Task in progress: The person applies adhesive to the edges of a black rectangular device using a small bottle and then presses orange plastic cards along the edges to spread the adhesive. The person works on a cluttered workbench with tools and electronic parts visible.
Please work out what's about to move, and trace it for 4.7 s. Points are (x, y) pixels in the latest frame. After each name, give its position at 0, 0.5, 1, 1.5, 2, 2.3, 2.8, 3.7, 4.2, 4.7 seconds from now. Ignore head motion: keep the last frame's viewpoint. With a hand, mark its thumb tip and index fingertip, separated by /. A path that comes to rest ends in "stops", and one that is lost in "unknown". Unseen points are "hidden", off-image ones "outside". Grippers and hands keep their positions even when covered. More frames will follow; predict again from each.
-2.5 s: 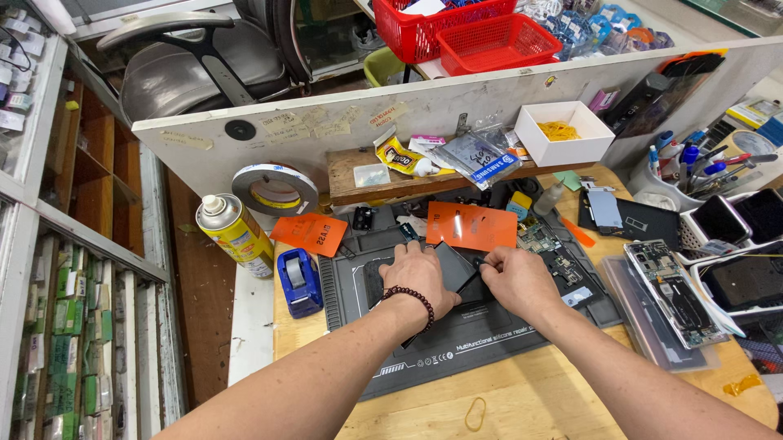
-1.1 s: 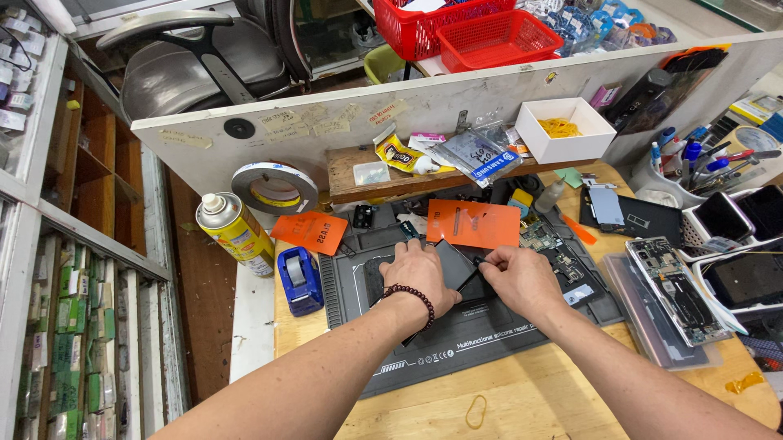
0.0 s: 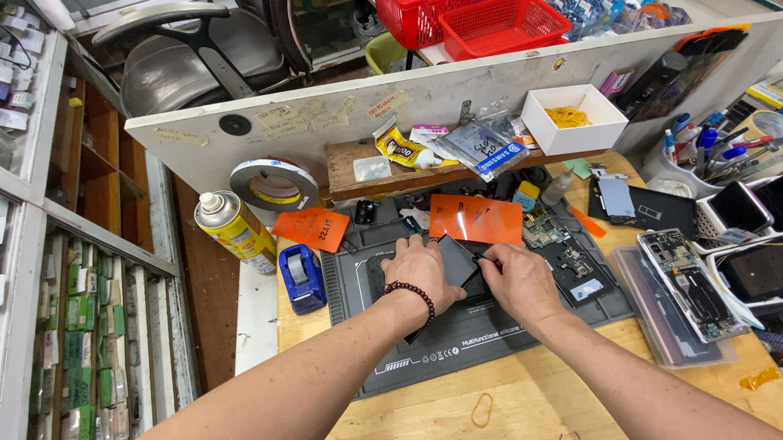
small dark pry blade: (478, 258) (477, 256) hidden hidden hidden hidden (507, 236) (492, 277) (497, 249) hidden
left hand: (463, 299)/(432, 260) (463, 301)/(431, 262) (462, 300)/(429, 258) (462, 300)/(430, 258) (461, 300)/(431, 257) (461, 302)/(430, 257) (461, 301)/(431, 257) (414, 258)/(417, 262) (434, 287)/(420, 252) (435, 283)/(427, 231)
right hand: (483, 262)/(490, 260) (479, 260)/(486, 258) (480, 258)/(490, 263) (480, 256)/(489, 261) (476, 255)/(483, 256) (475, 257)/(482, 255) (505, 240)/(507, 246) (493, 281)/(496, 296) (499, 253)/(506, 248) (489, 241)/(492, 235)

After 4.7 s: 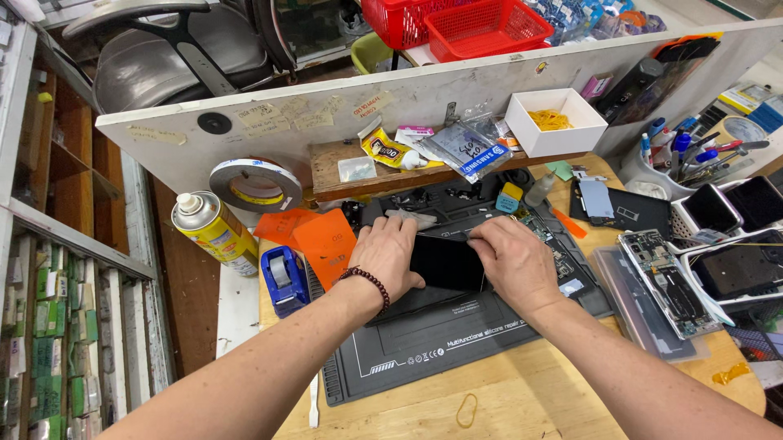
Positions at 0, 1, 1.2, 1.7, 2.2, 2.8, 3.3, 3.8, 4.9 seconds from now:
small translucent squeeze bottle: (540, 189) (540, 189) (540, 189) (540, 189) (540, 189) (540, 189) (541, 191) (534, 226) (500, 252)
left hand: (420, 285)/(412, 233) (417, 286)/(418, 246) (418, 286)/(419, 246) (416, 286)/(419, 248) (416, 286)/(417, 246) (417, 287)/(419, 243) (418, 288)/(419, 243) (417, 287)/(416, 238) (419, 286)/(419, 234)
right hand: (474, 243)/(476, 237) (466, 255)/(468, 247) (467, 251)/(469, 245) (464, 246)/(470, 239) (464, 248)/(471, 242) (471, 239)/(476, 220) (531, 197)/(546, 183) (520, 233)/(530, 208) (490, 265)/(496, 239)

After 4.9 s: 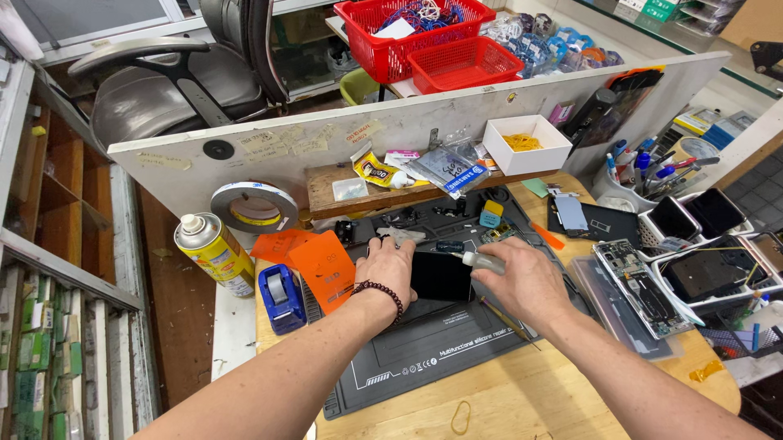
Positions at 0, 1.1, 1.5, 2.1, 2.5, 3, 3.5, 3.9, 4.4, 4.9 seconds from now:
small translucent squeeze bottle: (486, 263) (536, 222) (523, 206) stops
small dark pry blade: (450, 247) (450, 247) (450, 247) (446, 256) (433, 252) stops
left hand: (411, 300)/(409, 251) (409, 302)/(407, 255) (409, 304)/(407, 259) (408, 300)/(409, 258) (410, 300)/(408, 260) (410, 300)/(404, 261) (408, 302)/(404, 263) (410, 300)/(401, 263) (409, 301)/(403, 261) (406, 288)/(387, 251)
right hand: (477, 276)/(482, 252) (527, 226)/(534, 215) (517, 210)/(535, 197) (451, 261)/(456, 254) (439, 257)/(447, 255) (439, 257)/(443, 248) (434, 259)/(436, 254) (433, 257)/(438, 251) stops

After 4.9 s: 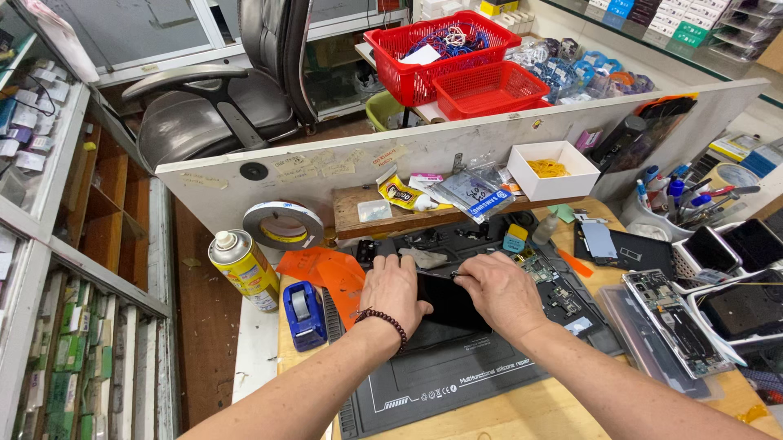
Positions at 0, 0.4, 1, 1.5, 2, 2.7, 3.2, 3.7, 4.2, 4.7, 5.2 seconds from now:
small dark pry blade: (455, 276) (462, 274) (445, 265) (413, 265) (413, 264) (411, 265) (415, 264) (413, 264) (412, 264) (420, 264) (420, 264)
left hand: (427, 309)/(408, 272) (433, 292)/(398, 274) (438, 283)/(413, 279) (437, 284)/(413, 281) (437, 284)/(415, 285) (435, 285)/(413, 284) (435, 288)/(416, 291) (435, 288)/(415, 292) (435, 288)/(415, 292) (433, 285)/(413, 285) (431, 287)/(408, 288)
right hand: (459, 280)/(465, 276) (467, 279)/(472, 274) (451, 265)/(451, 257) (432, 271)/(436, 267) (430, 270)/(436, 269) (428, 272)/(434, 268) (427, 274)/(437, 275) (425, 273)/(434, 273) (428, 275)/(436, 269) (469, 249)/(480, 244) (537, 236)/(550, 223)

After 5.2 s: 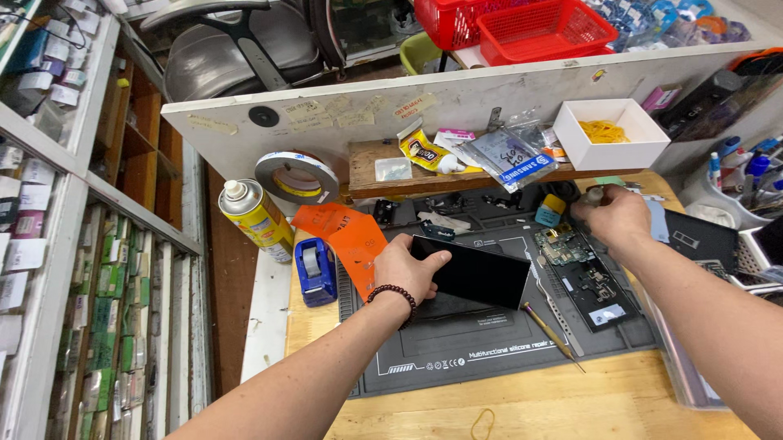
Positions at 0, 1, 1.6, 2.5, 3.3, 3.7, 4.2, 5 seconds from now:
small translucent squeeze bottle: (586, 203) (475, 249) (469, 250) (583, 238) (587, 202) stops
right hand: (574, 210)/(591, 196) (466, 262)/(476, 237) (463, 263)/(472, 240) (576, 239)/(591, 228) (574, 211)/(599, 195) (509, 227)/(514, 218) (442, 244)/(449, 237) (442, 238)/(449, 235)

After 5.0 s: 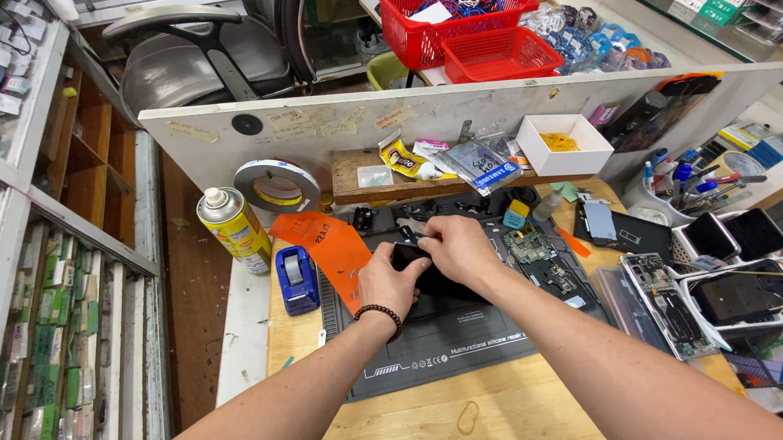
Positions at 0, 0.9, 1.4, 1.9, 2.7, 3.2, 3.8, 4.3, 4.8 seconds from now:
small dark pry blade: (410, 235) (409, 235) (409, 234) (412, 235) (439, 251) (440, 245) (438, 247) stops
left hand: (427, 262)/(408, 264) (427, 261)/(408, 264) (387, 236)/(397, 245) (399, 236)/(405, 249) (404, 234)/(406, 255) stops
right hand: (421, 242)/(427, 240) (425, 247)/(433, 243) (422, 247)/(429, 242) (422, 239)/(432, 239) (446, 254)/(453, 251) (443, 252)/(453, 248) stops

